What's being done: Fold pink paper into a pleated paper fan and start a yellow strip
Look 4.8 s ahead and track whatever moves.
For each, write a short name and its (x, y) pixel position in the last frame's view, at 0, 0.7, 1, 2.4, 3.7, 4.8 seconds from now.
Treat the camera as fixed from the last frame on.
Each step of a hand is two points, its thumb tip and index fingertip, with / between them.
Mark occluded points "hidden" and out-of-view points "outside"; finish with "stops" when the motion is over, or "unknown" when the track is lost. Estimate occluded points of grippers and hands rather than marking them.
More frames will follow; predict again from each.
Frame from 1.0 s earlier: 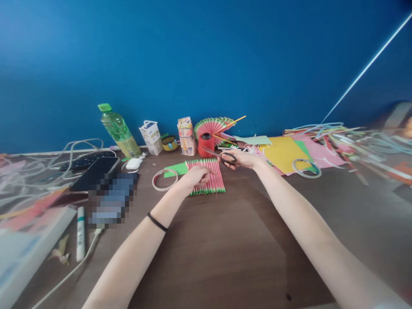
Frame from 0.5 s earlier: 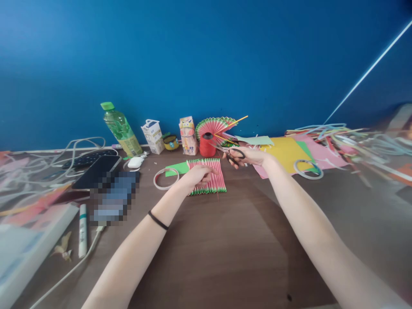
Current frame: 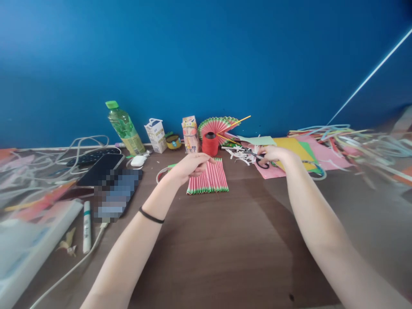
left hand: (210, 159)/(214, 165) (211, 160)/(206, 167) (204, 160)/(204, 167) (202, 174)/(193, 182) (210, 168)/(197, 178) (209, 176)/(207, 178)
right hand: (262, 163)/(257, 160) (211, 162)/(203, 158) (217, 153)/(219, 156) (212, 171)/(214, 174) (216, 169)/(230, 174) (212, 173)/(216, 178)

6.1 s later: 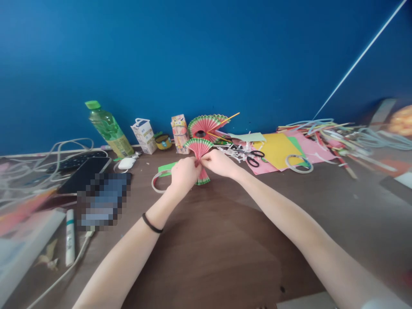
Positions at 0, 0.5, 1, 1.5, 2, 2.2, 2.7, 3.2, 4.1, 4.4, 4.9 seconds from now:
pink pleated paper with green edges: (200, 161) (195, 156) (178, 145) (200, 181) (195, 170) (192, 154) (200, 188) (197, 163) (197, 157) stops
piece of thin red thread: hidden hidden (199, 145) (205, 169) (199, 164) (200, 154) (205, 174) (199, 163) (199, 156) stops
left hand: (199, 164)/(197, 169) (195, 159)/(193, 166) (182, 146)/(183, 149) (201, 184)/(199, 193) (201, 166)/(200, 174) (194, 154)/(196, 158) (200, 193)/(200, 199) (199, 164)/(196, 171) unknown
right hand: (204, 163)/(211, 167) (200, 158)/(206, 167) (215, 143)/(211, 146) (211, 159)/(211, 163) (202, 161)/(203, 165) (204, 152)/(208, 157) (209, 164)/(217, 169) (202, 165)/(207, 171) (203, 173)/(207, 177) (203, 152)/(206, 159) (204, 155)/(205, 160)

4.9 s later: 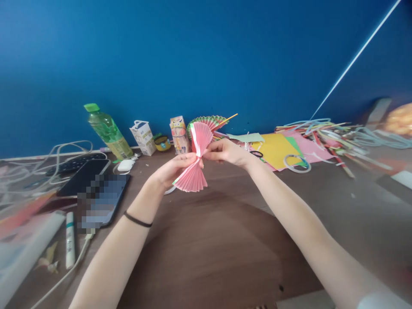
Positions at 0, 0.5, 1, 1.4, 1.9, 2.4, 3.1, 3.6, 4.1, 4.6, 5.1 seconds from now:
pink pleated paper with green edges: (198, 158) (206, 183) (198, 169) (197, 153) (199, 149) (198, 149) (195, 155) (189, 180) (198, 179) (198, 179) (201, 176)
piece of thin red thread: (200, 157) (207, 183) (198, 162) (199, 153) hidden hidden hidden hidden hidden hidden (201, 170)
left hand: (198, 159)/(201, 166) (206, 185)/(204, 196) (202, 167)/(196, 177) (200, 154)/(198, 160) (201, 153)/(201, 159) (196, 152)/(195, 155) (195, 158)/(192, 161) (197, 173)/(196, 177) (200, 171)/(197, 176) (198, 168)/(198, 171) (200, 174)/(200, 174)

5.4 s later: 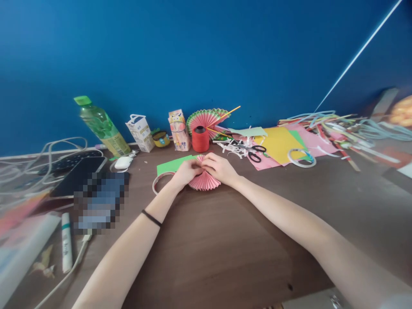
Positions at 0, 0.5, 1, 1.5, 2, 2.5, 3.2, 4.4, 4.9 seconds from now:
right hand: (203, 166)/(201, 168) (204, 164)/(206, 167) (205, 161)/(209, 164) (202, 166)/(204, 169) (202, 167)/(205, 171) (202, 165)/(209, 167) (206, 160)/(206, 162) (205, 164)/(208, 167) (205, 164)/(209, 167)

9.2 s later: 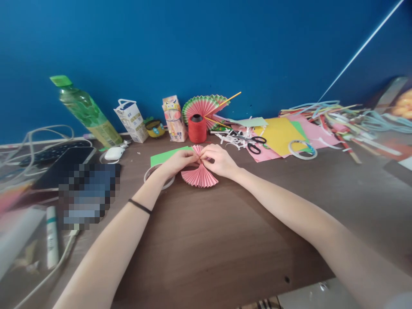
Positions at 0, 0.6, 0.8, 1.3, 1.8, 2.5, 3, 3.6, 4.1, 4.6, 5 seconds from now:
right hand: (203, 160)/(203, 165) (202, 156)/(202, 159) (201, 157)/(200, 160) (201, 157)/(200, 161) (200, 159)/(202, 154) (199, 158)/(202, 147) (198, 158)/(202, 146) (198, 158)/(201, 147) (198, 159)/(202, 148) (202, 156)/(202, 150) (204, 161)/(204, 160)

